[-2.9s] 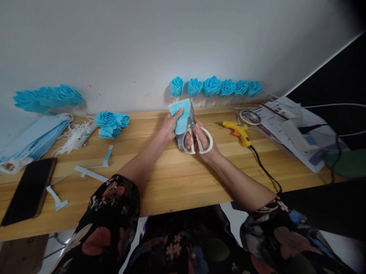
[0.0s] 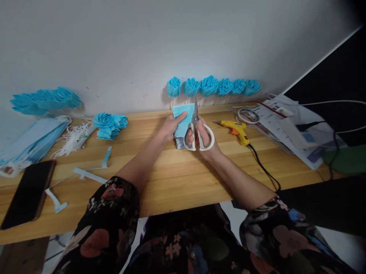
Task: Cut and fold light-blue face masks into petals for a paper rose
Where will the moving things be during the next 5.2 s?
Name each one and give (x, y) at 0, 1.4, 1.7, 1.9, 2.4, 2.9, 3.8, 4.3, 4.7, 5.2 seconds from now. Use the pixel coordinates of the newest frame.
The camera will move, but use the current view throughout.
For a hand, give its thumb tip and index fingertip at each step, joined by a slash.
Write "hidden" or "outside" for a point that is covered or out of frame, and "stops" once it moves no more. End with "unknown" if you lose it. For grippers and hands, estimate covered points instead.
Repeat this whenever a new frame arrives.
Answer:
white-handled scissors: (198, 129) (206, 132) (206, 132) (206, 133) (207, 139) stops
light-blue face mask piece: (184, 119) (169, 114) (168, 113) (171, 114) (194, 132) (199, 122) (189, 122) (185, 126) stops
left hand: (190, 111)/(189, 121) (171, 105)/(170, 108) (171, 105)/(169, 108) (175, 104)/(173, 108) (203, 125)/(197, 128) (196, 122)/(188, 125) (173, 119)/(171, 123) (174, 125)/(169, 130) (170, 123)/(169, 128) (173, 124)/(171, 131)
right hand: (198, 119)/(190, 112) (205, 134)/(201, 126) unknown

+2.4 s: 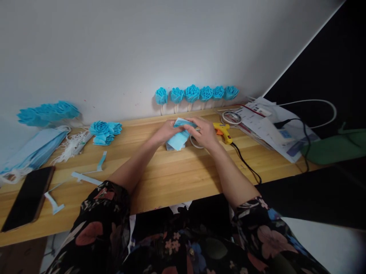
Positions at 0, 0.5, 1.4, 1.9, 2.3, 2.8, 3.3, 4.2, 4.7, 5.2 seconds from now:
light-blue face mask piece: (180, 134) (184, 125) (175, 125) (172, 129) (172, 129) (173, 130) (167, 125) (170, 129) (172, 128) (173, 126)
left hand: (188, 127)/(183, 130) (181, 125)/(174, 128) (161, 123)/(159, 127) (162, 128)/(158, 133) (158, 127)/(158, 131) (161, 128)/(159, 134) (155, 123)/(153, 132) (162, 130)/(161, 132) (164, 131)/(163, 134) (159, 127)/(158, 133)
right hand: (185, 124)/(183, 123) (195, 116)/(193, 119) (187, 119)/(187, 125) (184, 123)/(185, 128) (184, 123)/(185, 129) (185, 121)/(186, 127) (179, 113)/(182, 121) (180, 119)/(181, 122) (183, 116)/(187, 126) (187, 114)/(188, 123)

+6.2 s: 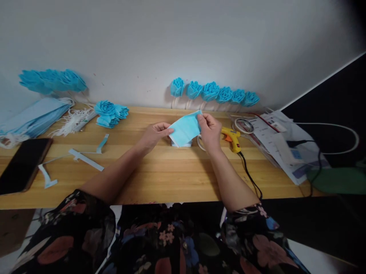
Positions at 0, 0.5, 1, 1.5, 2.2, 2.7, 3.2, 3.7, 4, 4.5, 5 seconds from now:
light-blue face mask piece: (185, 128) (182, 125) (181, 124) (182, 125) (196, 115) (172, 126) (169, 127) (175, 133) (176, 132) (176, 127) (176, 127)
left hand: (175, 130)/(172, 131) (172, 124)/(167, 126) (170, 122)/(169, 122) (172, 123)/(173, 126) (164, 126)/(163, 130) (170, 120)/(175, 124) (168, 120)/(168, 124) (175, 128)/(177, 130) (171, 120)/(176, 129) (171, 123)/(171, 126) (173, 124)/(171, 129)
right hand: (198, 114)/(196, 121) (197, 115)/(195, 120) (193, 117)/(193, 117) (198, 115)/(195, 121) (204, 112)/(201, 117) (175, 133)/(169, 131) (172, 134)/(168, 135) (179, 128)/(174, 127) (179, 128)/(177, 120) (180, 124)/(181, 116) (183, 123)/(183, 128)

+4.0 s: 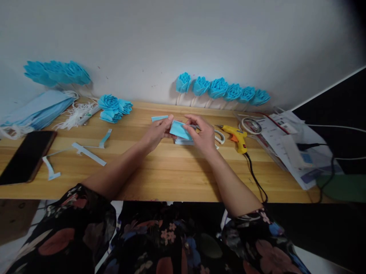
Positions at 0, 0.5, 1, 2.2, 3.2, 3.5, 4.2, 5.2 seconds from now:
left hand: (176, 117)/(181, 126) (176, 119)/(175, 123) (177, 121)/(175, 126) (178, 124)/(176, 126) (175, 121)/(173, 124) (179, 127)/(178, 131) (181, 129)/(178, 132) (175, 119)/(173, 126)
right hand: (184, 125)/(182, 117) (185, 122)/(186, 113) (188, 120)/(188, 126) (177, 131)/(181, 112) (183, 127)/(184, 112) (181, 127)/(180, 123) (186, 123)/(185, 124) (183, 123)/(183, 127)

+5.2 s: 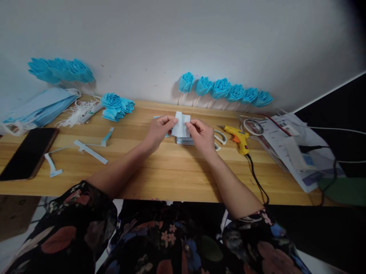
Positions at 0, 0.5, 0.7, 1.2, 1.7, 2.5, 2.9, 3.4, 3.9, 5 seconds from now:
light-blue face mask piece: (181, 125) (182, 118) (182, 118) (179, 118) (180, 117) (182, 118) (183, 119) (182, 119) (179, 131) (179, 125)
left hand: (178, 119)/(175, 125) (167, 109)/(165, 118) (166, 108)/(164, 117) (164, 108)/(165, 112) (167, 109)/(166, 112) (167, 110)/(170, 111) (170, 112)/(176, 112) (171, 112)/(175, 114) (182, 125)/(183, 119) (181, 122)/(181, 122)
right hand: (186, 123)/(185, 127) (199, 115)/(196, 121) (199, 114)/(196, 121) (194, 117)/(194, 115) (194, 117)/(196, 107) (198, 114)/(197, 121) (198, 114)/(197, 122) (197, 115)/(195, 120) (183, 126)/(182, 117) (185, 123)/(187, 125)

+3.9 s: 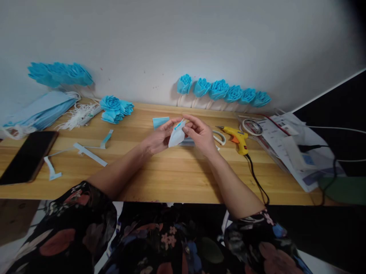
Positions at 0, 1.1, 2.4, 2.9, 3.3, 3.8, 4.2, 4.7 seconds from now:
light-blue face mask piece: (177, 132) (178, 126) (184, 118) (181, 116) (181, 123) (184, 128) stops
left hand: (181, 127)/(181, 120) (180, 124)/(180, 123) (183, 124)/(179, 130) (180, 122)/(178, 128) (181, 125)/(177, 132) (180, 127)/(174, 134) (181, 127)/(177, 131) (182, 126)/(179, 131)
right hand: (182, 128)/(181, 119) (184, 125)/(186, 126) (188, 121)/(190, 125) (184, 123)/(187, 127) (193, 117)/(185, 115) (183, 128)/(184, 114) (184, 127)/(183, 117) (182, 128)/(183, 120)

